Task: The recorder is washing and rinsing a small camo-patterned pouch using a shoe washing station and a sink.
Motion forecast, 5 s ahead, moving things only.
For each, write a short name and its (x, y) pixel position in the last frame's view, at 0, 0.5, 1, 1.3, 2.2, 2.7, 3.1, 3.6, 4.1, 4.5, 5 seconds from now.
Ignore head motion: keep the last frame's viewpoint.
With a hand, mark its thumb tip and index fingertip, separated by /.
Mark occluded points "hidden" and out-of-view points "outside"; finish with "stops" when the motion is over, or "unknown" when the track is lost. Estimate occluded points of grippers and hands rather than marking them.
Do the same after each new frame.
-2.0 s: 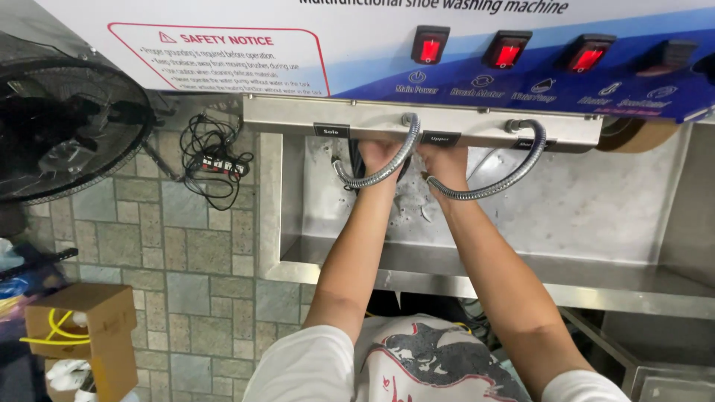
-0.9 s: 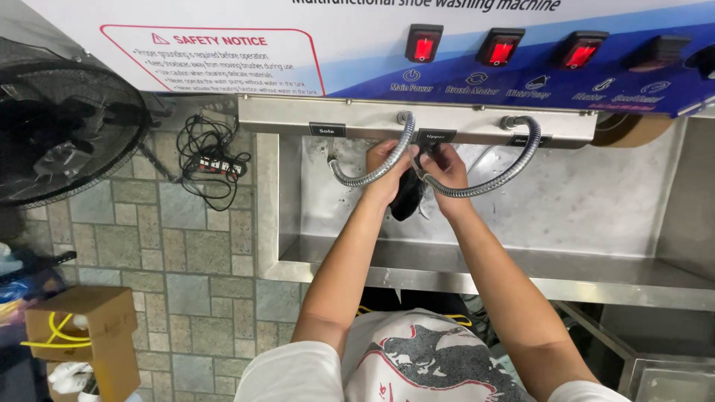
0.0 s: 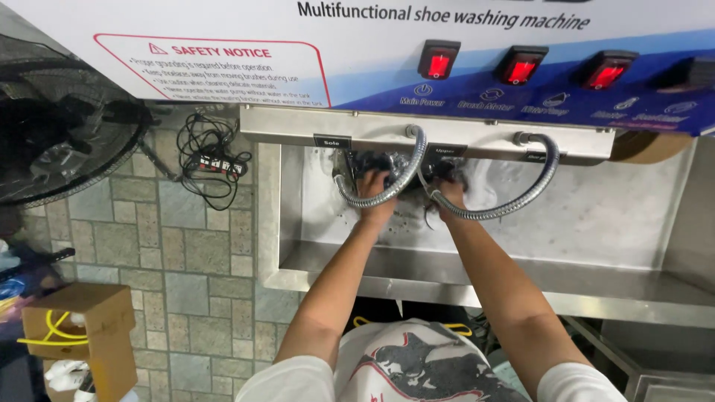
black camo-patterned pouch: (407, 174) (399, 177) (407, 178) (404, 190) (368, 184) (393, 171) (378, 169) (377, 175) (363, 169) (386, 166) (401, 168)
left hand: (391, 186)/(385, 171) (372, 184)/(346, 159) (354, 192)/(351, 177) (351, 202)/(347, 185) (330, 182)/(322, 176) (359, 130)/(369, 124) (338, 152)/(346, 143) (374, 176)/(383, 170) (409, 161)/(411, 143) (426, 154)/(420, 154) (436, 151)/(438, 149)
right hand: (444, 170)/(448, 166) (434, 166)/(446, 172) (452, 206)/(450, 185) (466, 199)/(451, 183) (433, 145)/(433, 145) (442, 135)/(432, 134) (447, 136)/(430, 130) (471, 128)/(445, 119) (465, 133)/(445, 122) (451, 137)/(428, 133) (454, 134)/(439, 130)

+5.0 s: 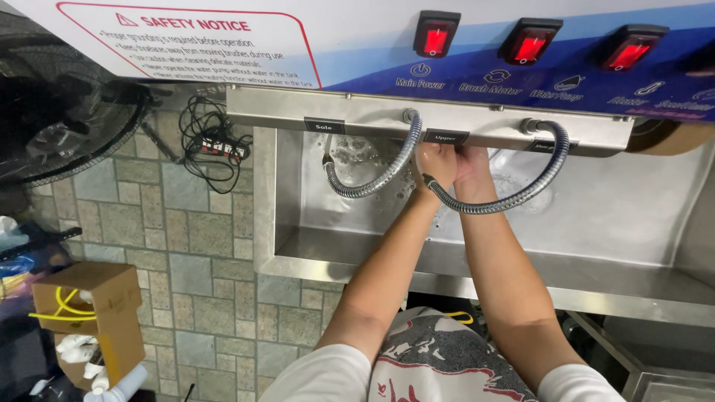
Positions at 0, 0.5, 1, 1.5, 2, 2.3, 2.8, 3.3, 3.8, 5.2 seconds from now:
black camo-patterned pouch: (409, 151) (425, 154) (441, 156) (446, 158) (440, 160) (426, 171) (450, 186) (438, 181) (414, 179) (425, 191)
left hand: (448, 133)/(450, 131) (446, 138)/(443, 138) (445, 174)/(442, 177) (421, 143)/(423, 137) (422, 139)/(426, 135) (414, 174)/(423, 163) (413, 182)/(419, 183) (418, 174)/(423, 170) (411, 136)/(409, 137) (435, 143)/(432, 128)
right hand: (468, 116)/(451, 111) (469, 118)/(448, 115) (459, 167)/(447, 163) (458, 172)/(447, 170) (441, 175)/(435, 175) (436, 208)/(423, 215) (459, 220)/(460, 212) (435, 221)/(454, 201) (436, 192)/(436, 185) (433, 161)/(438, 158)

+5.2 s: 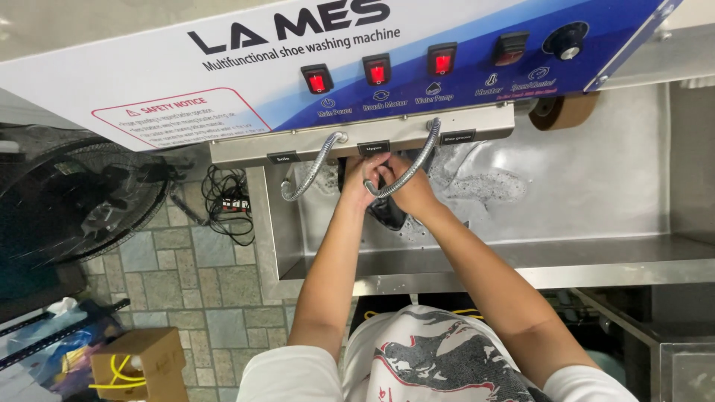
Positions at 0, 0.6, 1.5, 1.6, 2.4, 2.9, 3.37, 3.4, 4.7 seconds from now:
black camo-patterned pouch: (384, 197) (392, 172) (390, 177) (395, 175) (407, 179) (390, 212) (388, 221) (388, 222) (407, 214)
left hand: (385, 155)/(380, 144) (379, 153)/(380, 148) (377, 156)/(376, 154) (373, 150)/(373, 147) (383, 180)/(385, 168) (382, 221)/(369, 192) (372, 217)/(362, 190) (373, 215)/(365, 192) (379, 201)/(384, 196)
right hand: (382, 170)/(387, 166) (386, 174)/(395, 166) (400, 144)/(394, 135) (409, 150)/(403, 146) (433, 209)/(440, 190) (435, 214)/(440, 188) (385, 258)/(398, 238) (377, 265)/(390, 244) (386, 263)/(414, 244)

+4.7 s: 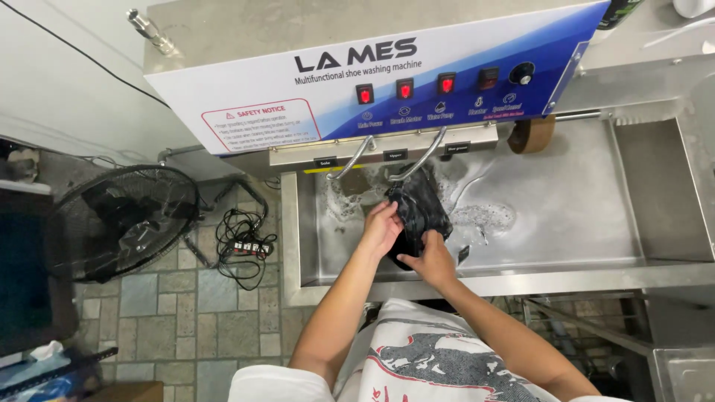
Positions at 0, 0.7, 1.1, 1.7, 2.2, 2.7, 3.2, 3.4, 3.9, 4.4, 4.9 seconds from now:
black camo-patterned pouch: (418, 212) (400, 216) (391, 213) (392, 204) (393, 201) (401, 194) (395, 190) (392, 192) (421, 205) (434, 213) (449, 203)
left hand: (394, 202)/(399, 198) (381, 174)/(379, 175) (367, 172)/(375, 168) (383, 182)/(384, 181) (381, 178)/(385, 179) (377, 175)/(384, 172) (373, 167)/(384, 164) (371, 172)/(377, 167) (391, 201)/(394, 196) (383, 227)/(389, 213) (424, 217)/(435, 225)
right hand: (401, 255)/(424, 239) (414, 218)/(417, 210) (395, 204)/(401, 203) (394, 188)/(399, 182) (397, 192)/(400, 176) (400, 210)/(408, 187) (405, 189)/(407, 183) (402, 179)/(405, 176) (418, 230)/(417, 219) (461, 215)/(456, 208) (451, 217)/(460, 210)

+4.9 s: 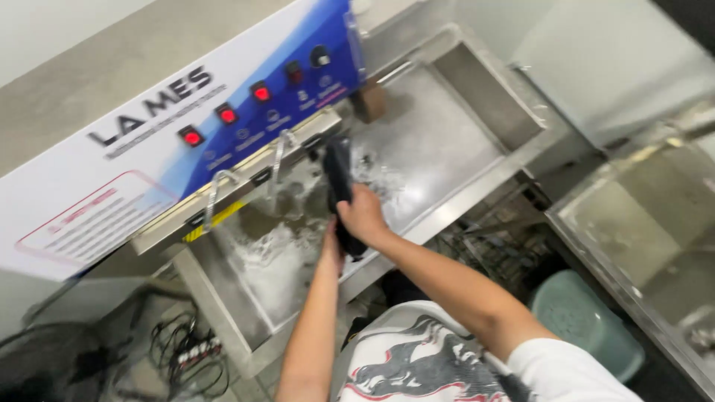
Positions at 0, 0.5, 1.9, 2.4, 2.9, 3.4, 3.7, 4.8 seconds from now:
black camo-patterned pouch: (341, 192) (438, 167) (631, 237) (595, 248) (563, 259) (562, 252) (571, 249) hidden
left hand: (332, 217)/(346, 218) (399, 172)/(400, 154) (592, 242)/(607, 220) (573, 234)/(570, 222) (554, 225)/(549, 216) (553, 227)/(549, 222) (560, 214)/(553, 214) (579, 225)/(578, 219)
right hand: (342, 202)/(346, 192) (470, 188)/(481, 171) (601, 236)/(623, 222) (599, 233)/(605, 235) (606, 249)/(604, 246) (590, 251)/(589, 256) (619, 241)/(621, 247) (597, 241)/(592, 237)

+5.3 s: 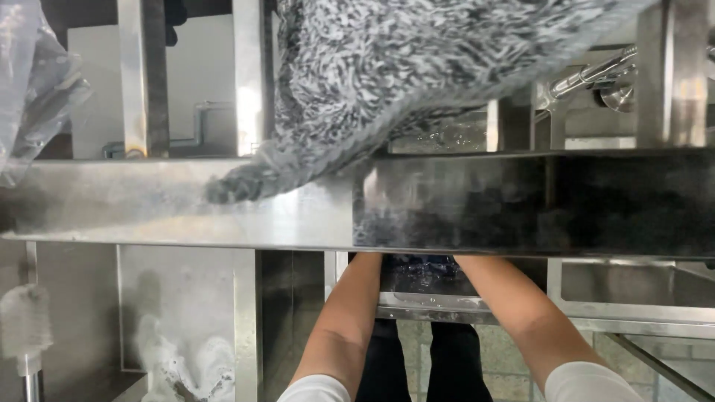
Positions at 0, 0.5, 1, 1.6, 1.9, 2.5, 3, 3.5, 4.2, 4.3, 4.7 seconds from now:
black camo-patterned pouch: (422, 267) (432, 230) (422, 208) (431, 225) (427, 228) (418, 248) (425, 228) (450, 189) (635, 249) (648, 256) (479, 192)
left hand: (393, 200)/(392, 194) (406, 197)/(390, 189) (396, 207)/(395, 206) (411, 199)/(404, 200) (396, 194)/(404, 190) (388, 193)/(391, 188) (387, 190)/(390, 183) (469, 162)/(453, 143) outside/(665, 158) outside/(683, 157) (437, 164)/(413, 150)
right hand: (414, 207)/(413, 204) (410, 229)/(409, 220) (439, 190)/(431, 196) (448, 194)/(455, 194) (414, 208)/(425, 192) (419, 202)/(421, 197) (431, 194)/(426, 195) (485, 184)/(469, 180) (581, 205)/(559, 180) (570, 210)/(555, 181) (530, 201)/(519, 184)

